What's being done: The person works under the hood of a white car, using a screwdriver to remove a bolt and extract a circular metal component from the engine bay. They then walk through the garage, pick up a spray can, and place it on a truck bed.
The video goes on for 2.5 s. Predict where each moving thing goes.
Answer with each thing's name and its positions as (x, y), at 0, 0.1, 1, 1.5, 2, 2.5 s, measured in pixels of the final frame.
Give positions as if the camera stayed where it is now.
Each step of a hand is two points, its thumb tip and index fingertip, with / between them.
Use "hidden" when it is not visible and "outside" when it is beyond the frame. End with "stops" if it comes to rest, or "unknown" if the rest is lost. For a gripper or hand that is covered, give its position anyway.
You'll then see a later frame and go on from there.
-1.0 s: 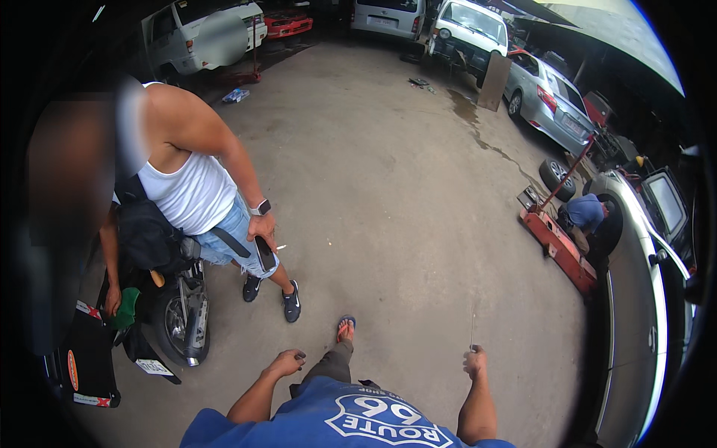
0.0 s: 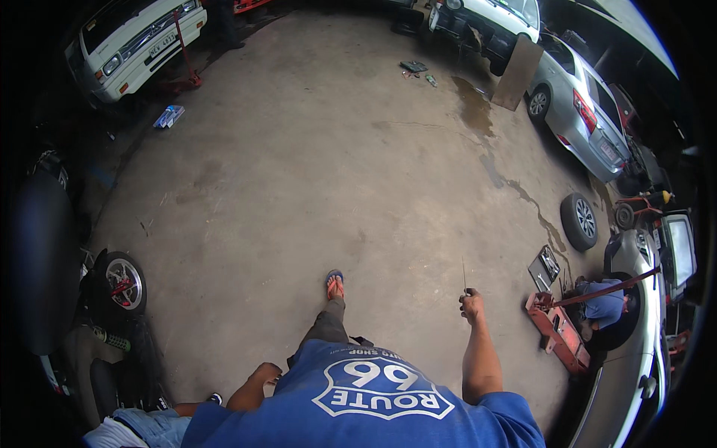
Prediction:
long thin screwdriver: (465, 283) (455, 264) (431, 87) (401, 49) (381, 28) hidden
small round metal component: hidden hidden (317, 147) (314, 65) (312, 41) (310, 26)
left hand: (282, 374)/(281, 375) (280, 341)/(280, 343) (323, 140)/(321, 147) (317, 64)/(315, 67) (322, 57)/(323, 60) (310, 25)/(309, 27)
right hand: (461, 299)/(465, 290) (453, 278)/(455, 270) (431, 93)/(431, 92) (395, 83)/(394, 86) (383, 30)/(383, 32) (360, 34)/(360, 34)

